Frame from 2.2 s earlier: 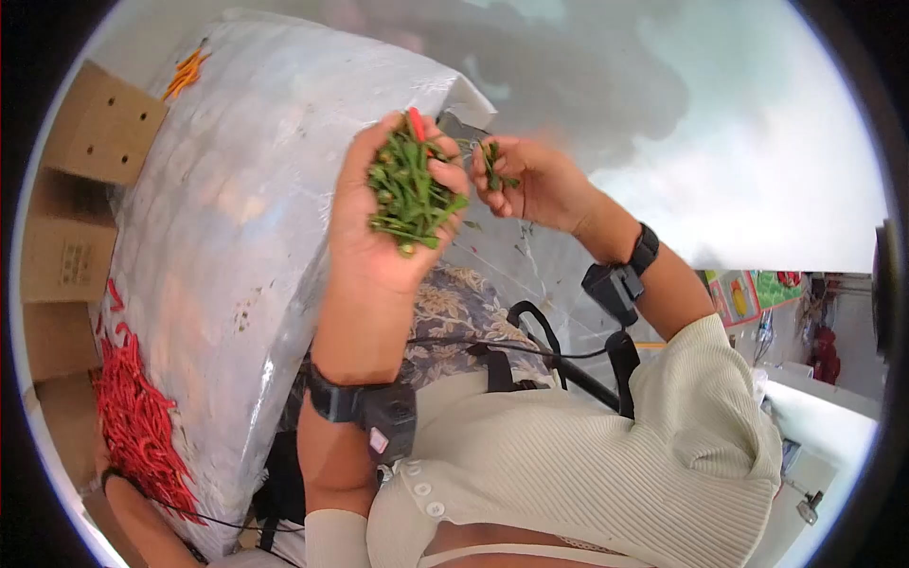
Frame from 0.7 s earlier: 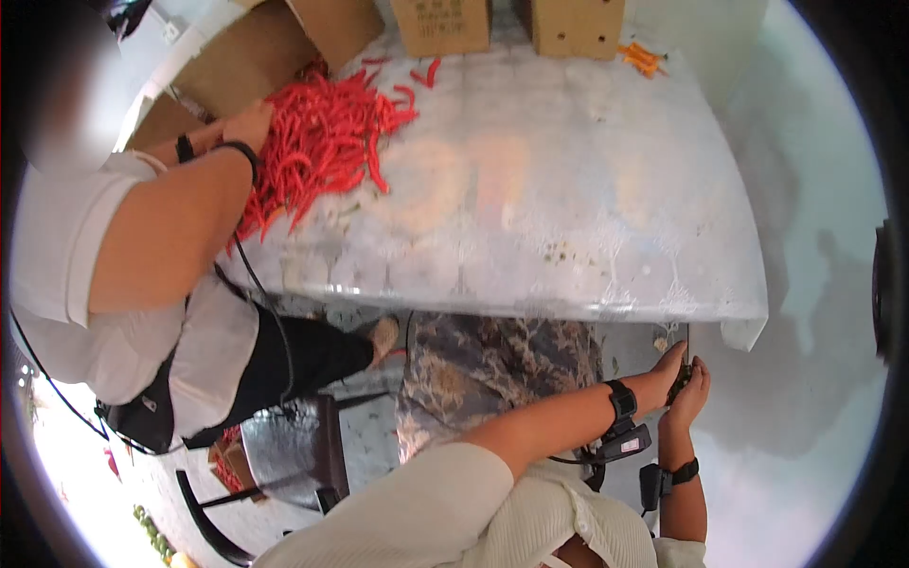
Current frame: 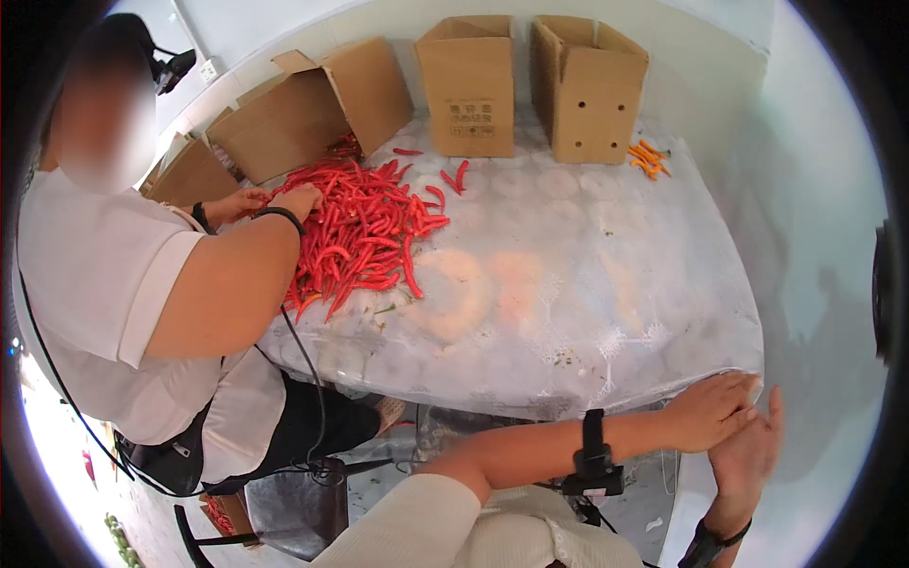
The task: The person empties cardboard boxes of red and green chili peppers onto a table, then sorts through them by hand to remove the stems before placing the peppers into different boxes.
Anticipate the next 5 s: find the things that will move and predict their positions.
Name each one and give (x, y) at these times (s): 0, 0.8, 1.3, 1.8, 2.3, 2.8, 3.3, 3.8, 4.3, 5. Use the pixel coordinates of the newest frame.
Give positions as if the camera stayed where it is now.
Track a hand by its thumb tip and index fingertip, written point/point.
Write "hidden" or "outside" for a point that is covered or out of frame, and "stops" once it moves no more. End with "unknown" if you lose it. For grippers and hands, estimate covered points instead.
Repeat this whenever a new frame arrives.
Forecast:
cardboard box with green print: (469, 88) (469, 88) (469, 88) (487, 82) (494, 82) (501, 92) (512, 94) (605, 217) (564, 291) (586, 287)
cardboard box with round holes: (588, 91) (588, 91) (588, 91) (578, 82) (582, 72) (593, 85) outside (699, 80) (703, 112) (674, 136)
heap of red and green chilies: hidden hidden hidden hidden hidden hidden (504, 93) (628, 193) (624, 259) (633, 236)
left hand: (747, 413)/(750, 375) (439, 199)/(444, 185) (461, 125)/(418, 116) (492, 112)/(470, 100) (489, 111)/(471, 100) (464, 150)/(480, 148) (440, 158)/(469, 167) (485, 212)/(509, 208) (473, 252)/(453, 218) (399, 232)/(434, 215)
right hand: (774, 391)/(744, 370) (577, 222)/(609, 184) (617, 133)/(653, 127) (580, 115)/(612, 111) (570, 16)/(587, 25) (531, 42)/(540, 44) (540, 33)/(551, 20) (727, 187)/(735, 174) (733, 273)/(730, 238) (726, 241)/(723, 209)

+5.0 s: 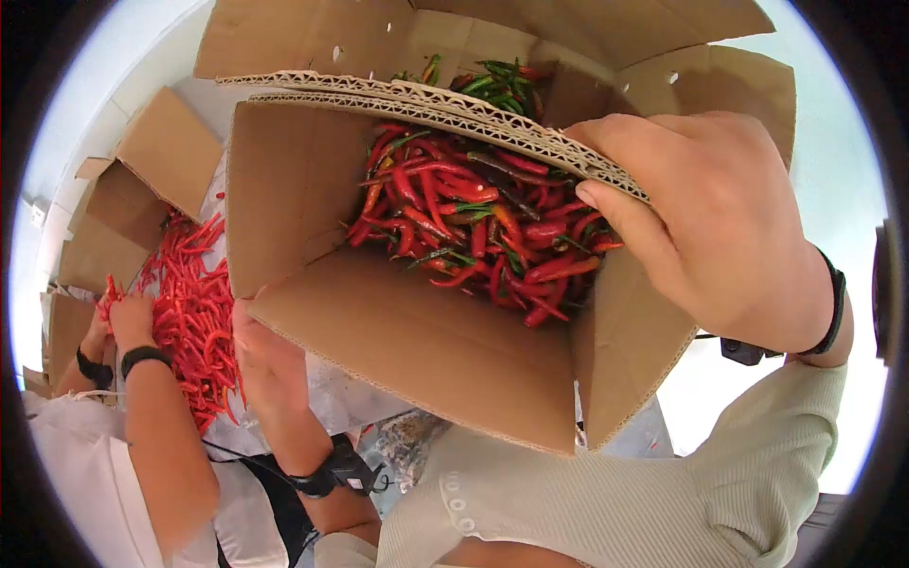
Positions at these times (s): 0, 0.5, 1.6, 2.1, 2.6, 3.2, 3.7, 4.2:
cardboard box with green print: (454, 270) (423, 267) (457, 293) (479, 281) (463, 279) (441, 255) (419, 292) (402, 269)
cardboard box with round holes: (497, 60) (451, 40) (437, 152) (493, 169) (460, 143) outside outside outside
heap of red and green chilies: (480, 220) (457, 221) (469, 239) (484, 229) (475, 231) (450, 231) (431, 276) (417, 298)
left hand: (232, 334)/(259, 282) (259, 235)/(256, 205) (314, 335)/(310, 310) (313, 344)/(302, 320) (319, 357)/(343, 321) (400, 379)/(413, 337) (332, 436)/(353, 410) (346, 440)/(356, 412)
right hand: (618, 189)/(601, 145) (606, 193)/(592, 144) (607, 178)/(600, 134) (598, 183)/(588, 140) (601, 185)/(590, 140) (607, 37)/(552, 114) (554, 15)/outside outside

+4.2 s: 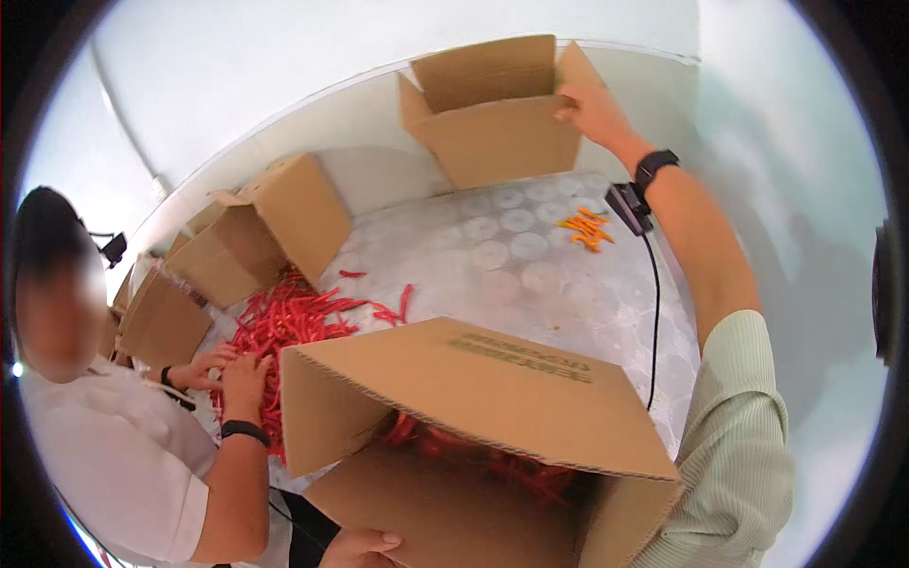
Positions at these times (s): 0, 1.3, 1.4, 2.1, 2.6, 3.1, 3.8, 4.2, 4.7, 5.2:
cardboard box with green print: (476, 440) (492, 354) (488, 337) (464, 377) (481, 309) (485, 250) (493, 306) (494, 300) (496, 268) (496, 255)
cardboard box with round holes: (497, 116) (497, 178) stops
heap of red and green chilies: (483, 454) (485, 350) (484, 342) (455, 386) (457, 341) (459, 282) hidden hidden hidden (500, 369)
left hand: (385, 534)/(401, 518) (439, 452)/(443, 421) (444, 430)/(447, 402) (359, 472)/(400, 449) (315, 316)/(339, 309) (377, 294)/(389, 270) (404, 283)/(425, 286) (415, 273)/(433, 277) (419, 270)/(433, 266) (419, 269)/(429, 249)
right hand: (559, 112)/(560, 92) (616, 271)/(606, 273) (626, 306)/(607, 321) (598, 394)/(544, 412) (606, 227)/(560, 233) (616, 229)/(596, 230) (597, 312)/(572, 301) (565, 290)/(553, 289) (571, 281)/(572, 248) (566, 277)/(583, 228)

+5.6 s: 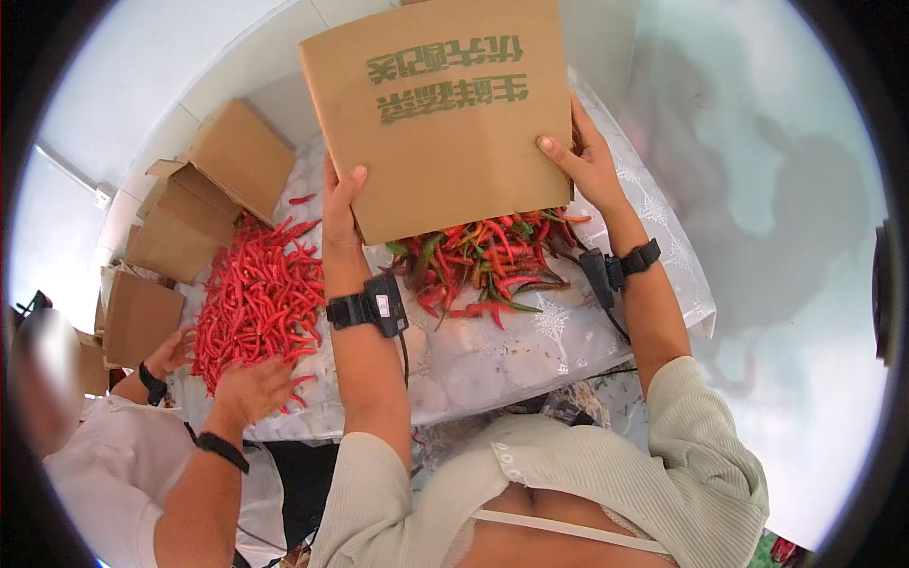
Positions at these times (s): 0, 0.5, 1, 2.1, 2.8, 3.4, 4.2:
cardboard box with green print: (443, 121) (421, 92) (440, 74) (363, 51) (267, 82) (315, 119) (320, 131)
heap of red and green chilies: (483, 258) (472, 204) stops
large split red chili: hidden (516, 194) (516, 194) (516, 194) (516, 194) (516, 194) (542, 152)
left hand: (362, 167)/(352, 133) (341, 147)/(325, 115) (336, 59)/(319, 33) (217, 87)/(212, 73) (211, 137)/(214, 137) (258, 128)/(279, 134) (354, 224)/(369, 217)
right hand: (542, 140)/(560, 86) (538, 89)/(563, 43) (575, 49)/(594, 21) (618, 58)/(589, 37) (610, 152)/(600, 148) (572, 175)/(576, 172) (590, 165)/(583, 173)

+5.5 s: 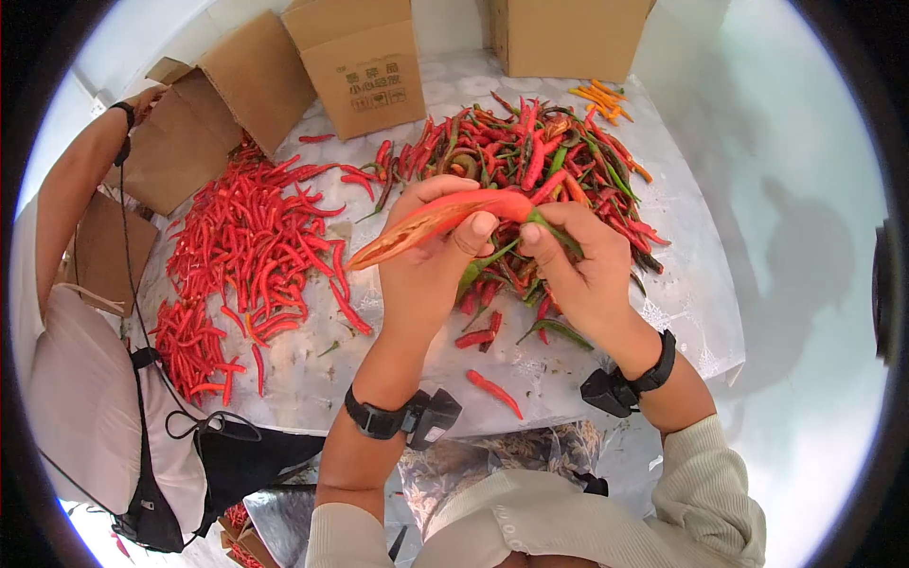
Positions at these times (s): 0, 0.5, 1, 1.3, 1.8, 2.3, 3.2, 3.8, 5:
large split red chili: (440, 220) (427, 245) (423, 246) (417, 248) (420, 240) (442, 185) (453, 184) (467, 182) (429, 202)
left hand: (488, 216)/(470, 185) (509, 234)/(495, 206) (514, 245)/(503, 218) (508, 253)/(503, 227) (512, 241)/(497, 227) (508, 245)/(494, 249) (502, 232)/(488, 244) (494, 218)/(495, 234) (513, 232)/(499, 229)
right hand: (529, 236)/(533, 224) (517, 250)/(527, 228) (520, 264)/(531, 247) (521, 271)/(529, 257) (510, 265)/(527, 234) (503, 294)/(524, 275) (503, 289)/(523, 269) (512, 273)/(515, 256) (519, 261)/(526, 250)

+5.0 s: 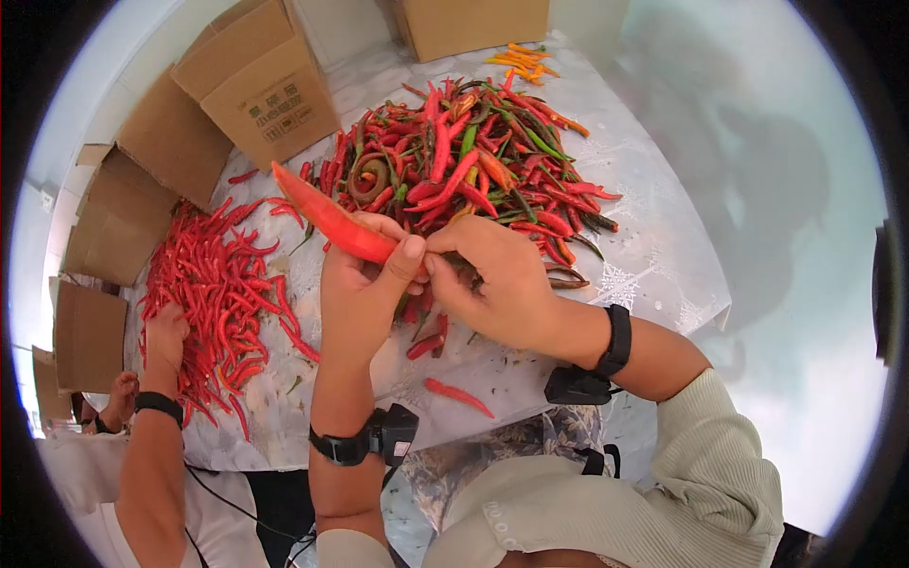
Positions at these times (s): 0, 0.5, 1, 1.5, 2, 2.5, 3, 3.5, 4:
large split red chili: (337, 223) (341, 236) (281, 271) (219, 313) (315, 305) (286, 304) (313, 268) stops
green-brown chili: hidden hidden (398, 296) (375, 258) (349, 271) (343, 270) (341, 252) (345, 258) hidden
slender red chili: (449, 186) (449, 186) (449, 186) (449, 186) (449, 186) (449, 186) (449, 186) (444, 195) (359, 263)
left hand: (416, 237)/(406, 236) (420, 246)/(406, 239) (333, 267)/(331, 257) (260, 265)/(271, 265) (391, 276)/(387, 250) (356, 277)/(380, 262) (382, 274)/(378, 256) (372, 264)/(374, 268) (367, 261)/(363, 247)
right hand: (432, 265)/(436, 251) (447, 265)/(445, 247) (467, 225)/(463, 231) (431, 257)/(429, 232) (408, 291)/(417, 283) (407, 319)/(407, 296) (536, 128)/(512, 130) (483, 183)/(477, 161) (427, 270)/(438, 240)

